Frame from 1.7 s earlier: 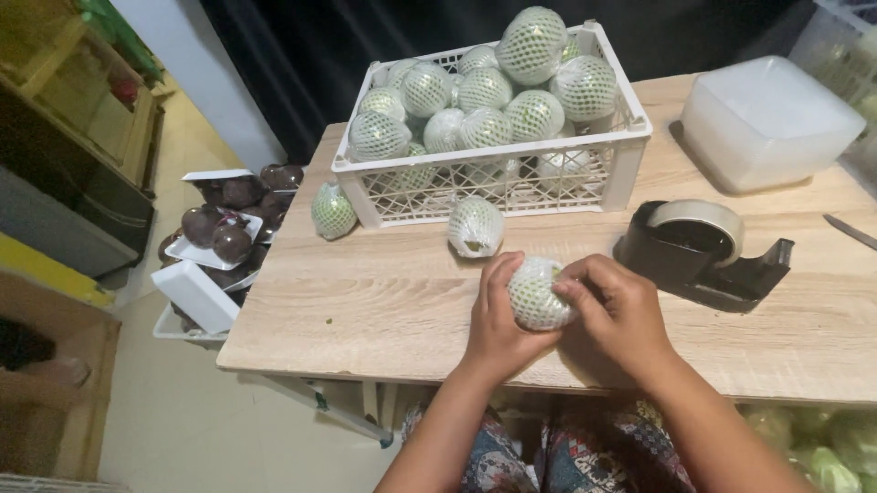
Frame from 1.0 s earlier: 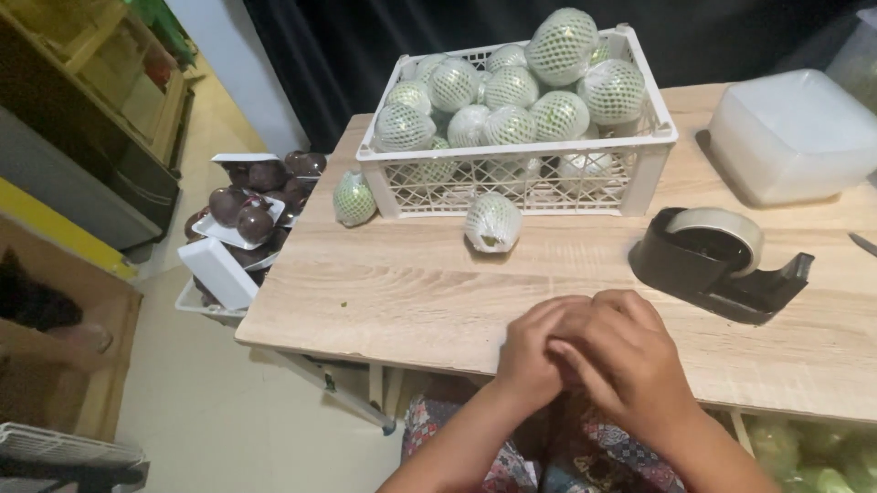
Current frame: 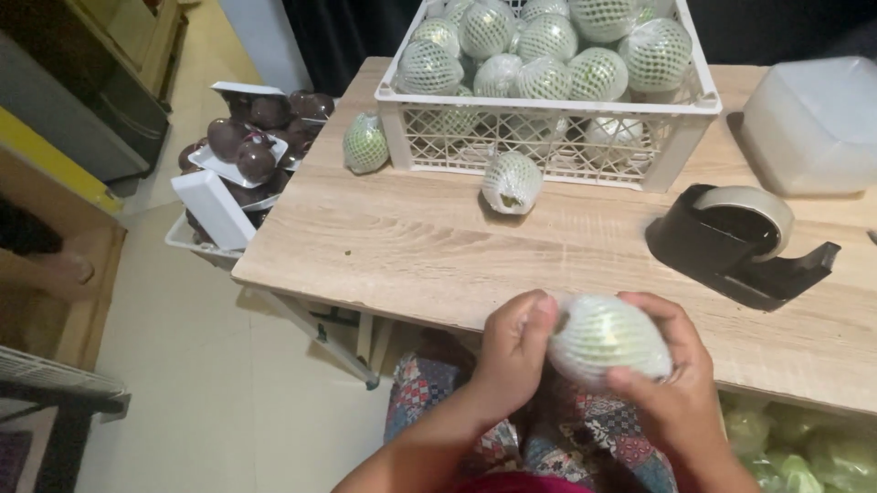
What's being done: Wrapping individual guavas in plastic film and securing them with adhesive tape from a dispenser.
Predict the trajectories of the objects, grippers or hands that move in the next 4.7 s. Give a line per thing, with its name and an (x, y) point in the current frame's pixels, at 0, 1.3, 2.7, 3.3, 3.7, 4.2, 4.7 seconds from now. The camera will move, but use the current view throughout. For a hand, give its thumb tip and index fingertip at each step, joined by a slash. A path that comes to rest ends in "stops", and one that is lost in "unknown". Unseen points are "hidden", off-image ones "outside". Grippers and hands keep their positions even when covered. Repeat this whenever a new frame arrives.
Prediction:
green guava in white foam net and plastic film: (607, 342) (538, 264) (529, 261) (602, 298) (594, 311) (591, 304) (589, 298)
left hand: (547, 300)/(546, 337) (554, 286)/(523, 232) (532, 266)/(518, 228) (634, 322)/(585, 263) (622, 340)/(587, 278) (593, 309)/(568, 265) (594, 319)/(562, 264)
right hand: (605, 377)/(624, 304) (794, 237)/(805, 255) (787, 276)/(789, 286) (668, 364)/(654, 354) (639, 338)/(626, 318) (650, 326)/(637, 320) (608, 325)/(597, 330)

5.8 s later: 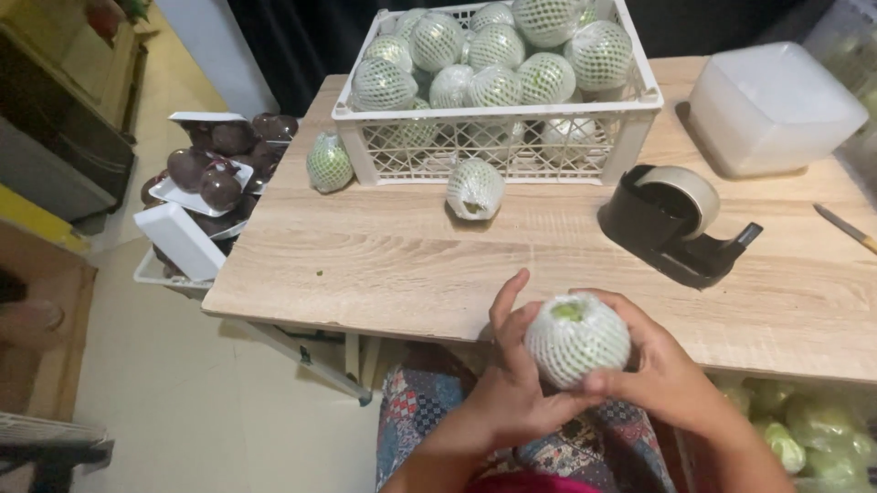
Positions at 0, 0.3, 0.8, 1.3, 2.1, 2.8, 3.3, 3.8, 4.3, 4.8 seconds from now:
green guava in white foam net and plastic film: (578, 341) (571, 337) (561, 328) (545, 326) (528, 318) (518, 313) (536, 337) (580, 380) (571, 383) (565, 391)
left hand: (599, 394)/(536, 309) (578, 387)/(562, 294) (555, 358)/(557, 308) (538, 356)/(541, 307) (529, 341)/(520, 302) (533, 340)/(508, 298) (555, 374)/(532, 312) (588, 434)/(572, 322) (589, 392)/(584, 368) (579, 403)/(579, 351)
right hand: (582, 383)/(574, 300) (584, 383)/(598, 292) (613, 346)/(632, 322) (606, 335)/(625, 312) (577, 340)/(580, 355) (627, 344)/(610, 341) (588, 341)/(590, 337) (595, 336)/(571, 350) (577, 345)/(564, 351) (581, 396)/(539, 347)

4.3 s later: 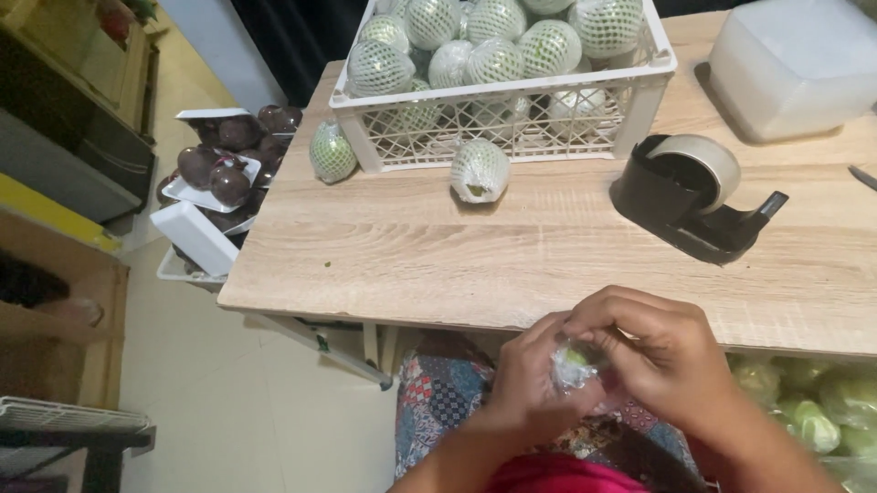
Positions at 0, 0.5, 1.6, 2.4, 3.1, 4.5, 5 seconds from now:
green guava in white foam net and plastic film: (577, 370) (570, 378) (574, 385) (622, 359) (606, 329) (517, 256) (517, 255)
left hand: (597, 378)/(592, 354) (585, 389)/(586, 336) (534, 348)/(553, 335) (551, 347)/(546, 379) (612, 382)/(594, 279) (491, 255)/(525, 246) (507, 254)/(496, 226)
right hand: (580, 331)/(567, 337) (583, 384)/(540, 334) (553, 424)/(560, 360) (647, 392)/(633, 310) (689, 307)/(679, 262) (761, 227)/(768, 239) (602, 305)/(598, 270)

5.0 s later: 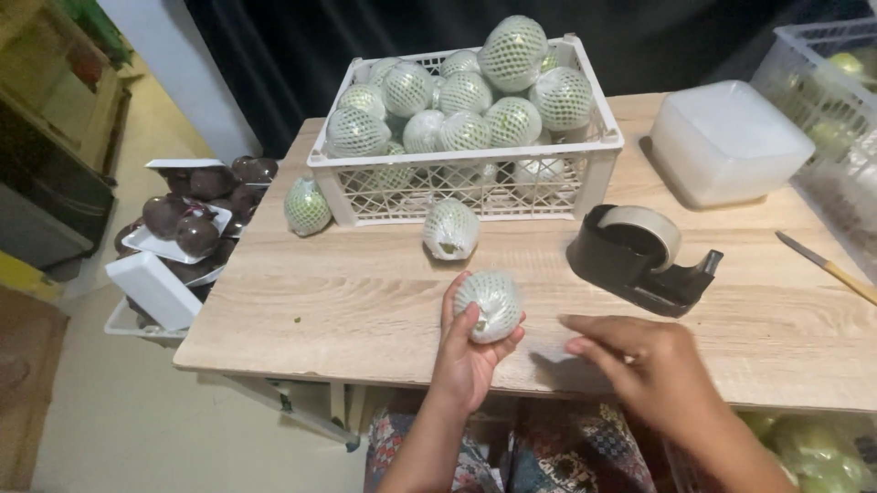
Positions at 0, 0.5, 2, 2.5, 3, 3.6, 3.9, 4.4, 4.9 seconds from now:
green guava in white foam net and plastic film: (486, 305) (492, 304) (437, 93) (437, 86) stops
green guava in white foam net and plastic film: (449, 229) (449, 229) (449, 229) (463, 239) (502, 310) (493, 301) (479, 296) (487, 295) (487, 297)
left hand: (478, 305)/(467, 278) (463, 298)/(465, 272) (450, 113)/(401, 62) (483, 262)/(431, 216) (516, 354)/(498, 272) (523, 331)/(473, 267) (508, 320)/(459, 265) (504, 322)/(461, 267) (498, 320)/(461, 270)
right hand: (568, 355)/(562, 321) (495, 328)/(496, 272) (547, 353)/(549, 318) (556, 342)/(563, 303) (524, 343)/(527, 286) (546, 279)/(548, 293) (538, 304)/(529, 287) (540, 307)/(536, 293) (554, 292)/(543, 292)

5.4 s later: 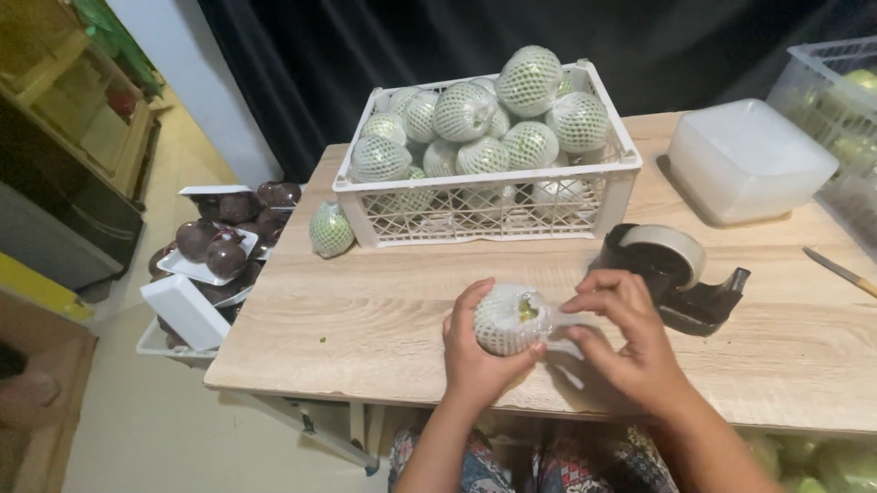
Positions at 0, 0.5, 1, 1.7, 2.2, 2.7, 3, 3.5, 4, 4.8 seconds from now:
green guava in white foam net and plastic film: (511, 320) (511, 324) (543, 377) (564, 412) (596, 455) (598, 411) (579, 399) (505, 319) (487, 324) (485, 324)
left hand: (539, 346)/(492, 288) (539, 353)/(498, 290) (565, 368)/(547, 291) (535, 365)/(563, 369) (543, 387)/(533, 422) (589, 437)/(543, 429) (575, 451)/(540, 454) (530, 340)/(475, 283) (504, 329)/(465, 294) (495, 325)/(463, 294)
right hand: (573, 332)/(565, 311) (541, 366)/(570, 254) (541, 368)/(537, 340) (539, 449)/(546, 389) (643, 427)/(564, 397) (628, 400)/(582, 387) (592, 392)/(569, 394) (732, 255)/(743, 245) (716, 259)/(732, 272) (748, 296)/(755, 314)

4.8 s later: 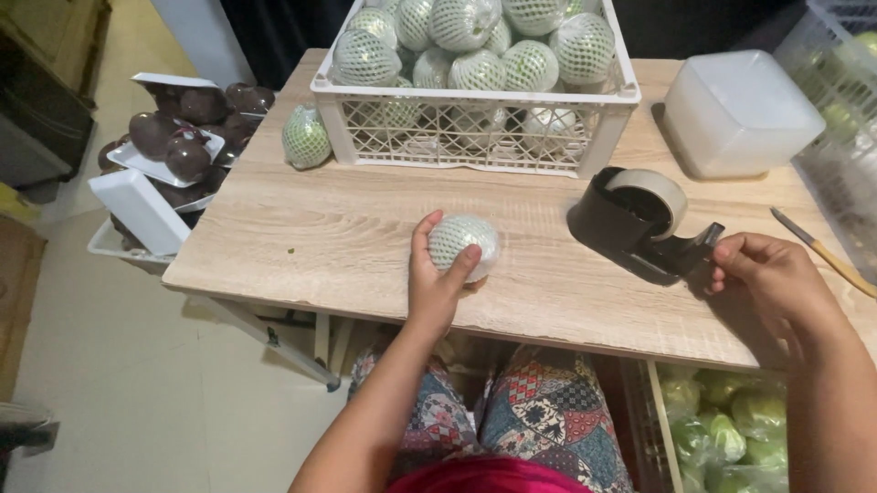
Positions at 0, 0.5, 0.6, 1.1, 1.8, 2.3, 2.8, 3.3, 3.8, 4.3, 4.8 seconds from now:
green guava in white foam net and plastic film: (463, 248) (459, 246) (458, 244) (523, 281) (517, 289) (522, 301) (537, 343) (520, 308) (505, 300) (467, 292) (486, 312)
left hand: (474, 248)/(444, 217) (463, 243)/(445, 217) (455, 240)/(443, 216) (514, 278)/(500, 250) (488, 295)/(491, 262) (512, 304)/(497, 271) (542, 414)/(507, 254) (532, 341)/(514, 271) (519, 318)/(502, 285) (486, 312)/(450, 274) (501, 319)/(483, 302)
right hand: (714, 249)/(717, 264) (715, 265)/(718, 269) (752, 264)/(758, 269) (555, 315)/(564, 240) (529, 305)/(546, 263) (543, 338)/(575, 249) (555, 396)/(551, 311) (567, 326)/(558, 309) (572, 337)/(555, 329) (606, 303)/(603, 302) (538, 313)/(545, 284)

